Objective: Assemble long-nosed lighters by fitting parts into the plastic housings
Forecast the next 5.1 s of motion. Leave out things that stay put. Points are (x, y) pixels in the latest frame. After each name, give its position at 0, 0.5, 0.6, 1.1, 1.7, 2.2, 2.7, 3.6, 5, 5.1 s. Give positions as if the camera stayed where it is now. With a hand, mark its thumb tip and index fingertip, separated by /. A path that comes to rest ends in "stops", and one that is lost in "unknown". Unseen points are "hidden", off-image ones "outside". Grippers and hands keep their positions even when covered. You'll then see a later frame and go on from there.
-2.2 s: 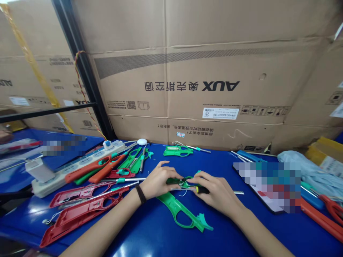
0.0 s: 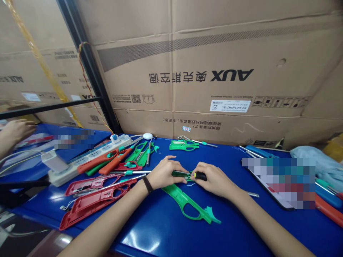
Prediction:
black and yellow screwdriver: (194, 175) (193, 174) (193, 174) (201, 173) (200, 170) (197, 173) (201, 175) (204, 182) (209, 175) (210, 175)
green lighter housing with inner parts: (182, 176) (182, 174) (182, 174) (185, 175) (184, 176) (182, 177) (183, 178) (187, 179) stops
left hand: (187, 184)/(189, 176) (189, 184)/(190, 176) (189, 184)/(190, 174) (189, 184)/(188, 173) (189, 186)/(188, 169) (185, 187)/(190, 174) (183, 183)/(190, 176) (192, 189)/(191, 175) stops
right hand: (196, 178)/(193, 179) (194, 178)/(190, 179) (193, 178)/(191, 178) (197, 175)/(199, 175) (198, 173)/(196, 174) (199, 175)/(195, 175) (203, 176)/(192, 172) (201, 183)/(201, 183) (209, 185)/(209, 183) (210, 186)/(209, 184)

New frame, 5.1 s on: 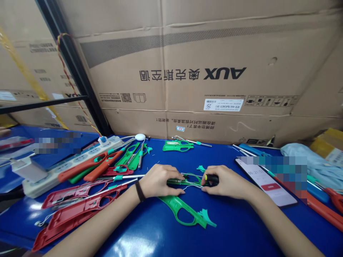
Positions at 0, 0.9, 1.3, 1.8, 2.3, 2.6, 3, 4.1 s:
black and yellow screwdriver: (205, 177) (205, 176) (205, 177) (206, 179) (204, 183) (204, 186) (209, 185) (208, 180)
left hand: (186, 194)/(185, 181) (185, 188)/(187, 181) stops
right hand: (205, 188)/(204, 186) (204, 183)/(209, 188) (208, 181)/(210, 187) (212, 182)/(211, 186) (213, 184)/(212, 188) (212, 186)/(210, 188) (211, 186)/(207, 185) (208, 183)/(207, 185)

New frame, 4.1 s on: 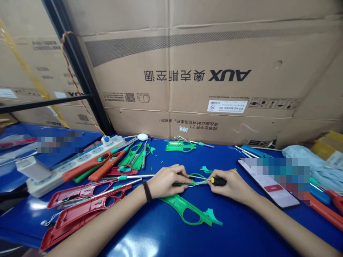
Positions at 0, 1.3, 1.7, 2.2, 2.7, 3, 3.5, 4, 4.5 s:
black and yellow screwdriver: (212, 181) (209, 175) (218, 163) (206, 158) stops
metal nozzle tube with wires: hidden (225, 166) (215, 176) (215, 176) (221, 171) (221, 172) (221, 170) (222, 172) (223, 173)
left hand: (187, 188)/(194, 184) (187, 188)/(195, 184) (187, 187)/(195, 184) (187, 186)/(193, 184) (188, 187)/(192, 181) (188, 188)/(189, 179) (191, 191)/(194, 182) stops
right hand: (212, 183)/(211, 185) (203, 182)/(203, 177) (207, 166)/(208, 172) (211, 159)/(207, 155) (204, 178)/(203, 180) (205, 176)/(205, 177) (196, 179)/(197, 181) (202, 179)/(203, 181) (206, 178)/(205, 181)

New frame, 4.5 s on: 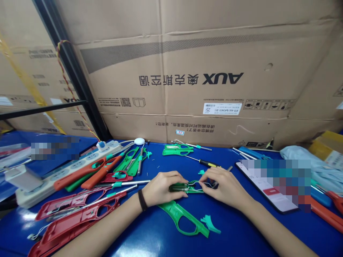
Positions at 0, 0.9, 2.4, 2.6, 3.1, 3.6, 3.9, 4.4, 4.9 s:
metal nozzle tube with wires: (220, 177) (219, 177) (222, 179) (225, 180) stops
empty green housing half: (183, 218) (183, 218) (183, 218) (183, 218) (185, 227) (192, 212) stops
left hand: (188, 197)/(190, 185) (188, 198)/(191, 185) (186, 196)/(195, 189) (186, 195)/(195, 189) (184, 197)/(196, 187) (194, 193)/(196, 190) (193, 193)/(198, 186) (193, 195)/(198, 188) (193, 195)/(195, 193)
right hand: (203, 183)/(202, 186) (199, 184)/(197, 185) (209, 192)/(202, 188) (209, 189)/(205, 190) (207, 188)/(206, 190) (204, 191)/(199, 191) (203, 190)/(198, 186) (204, 190)/(200, 190) (208, 195)/(200, 196)

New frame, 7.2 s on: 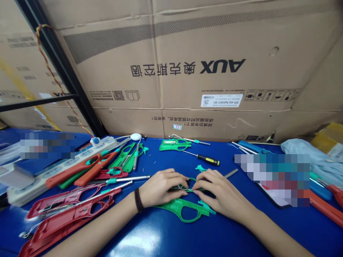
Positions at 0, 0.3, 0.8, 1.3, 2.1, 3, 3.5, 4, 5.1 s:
metal nozzle tube with wires: (223, 178) (223, 178) (222, 179) (222, 179) (228, 182) (231, 184) (227, 184) stops
left hand: (187, 195)/(189, 190) (187, 195)/(188, 192) (186, 189)/(188, 191) (184, 195)/(187, 194) (180, 191)/(183, 191) (181, 190)/(184, 189) (181, 190)/(184, 189) (181, 189)/(184, 189) (199, 192)/(200, 184)
right hand: (197, 191)/(193, 192) (197, 191)/(193, 191) (197, 192)/(192, 192) (198, 190)/(193, 190) (208, 186)/(205, 185) (210, 186)/(207, 187) stops

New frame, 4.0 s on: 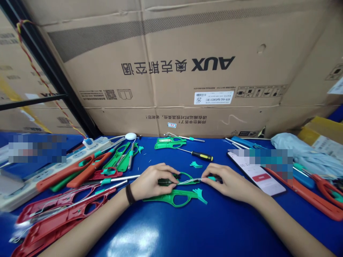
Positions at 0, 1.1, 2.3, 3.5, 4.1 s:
metal nozzle tube with wires: (220, 179) (218, 180) (216, 181) (213, 182) (216, 181)
left hand: (176, 186)/(178, 186) (193, 188)/(194, 180) (194, 181)/(194, 182) (178, 184)/(183, 176) (180, 185)/(184, 176)

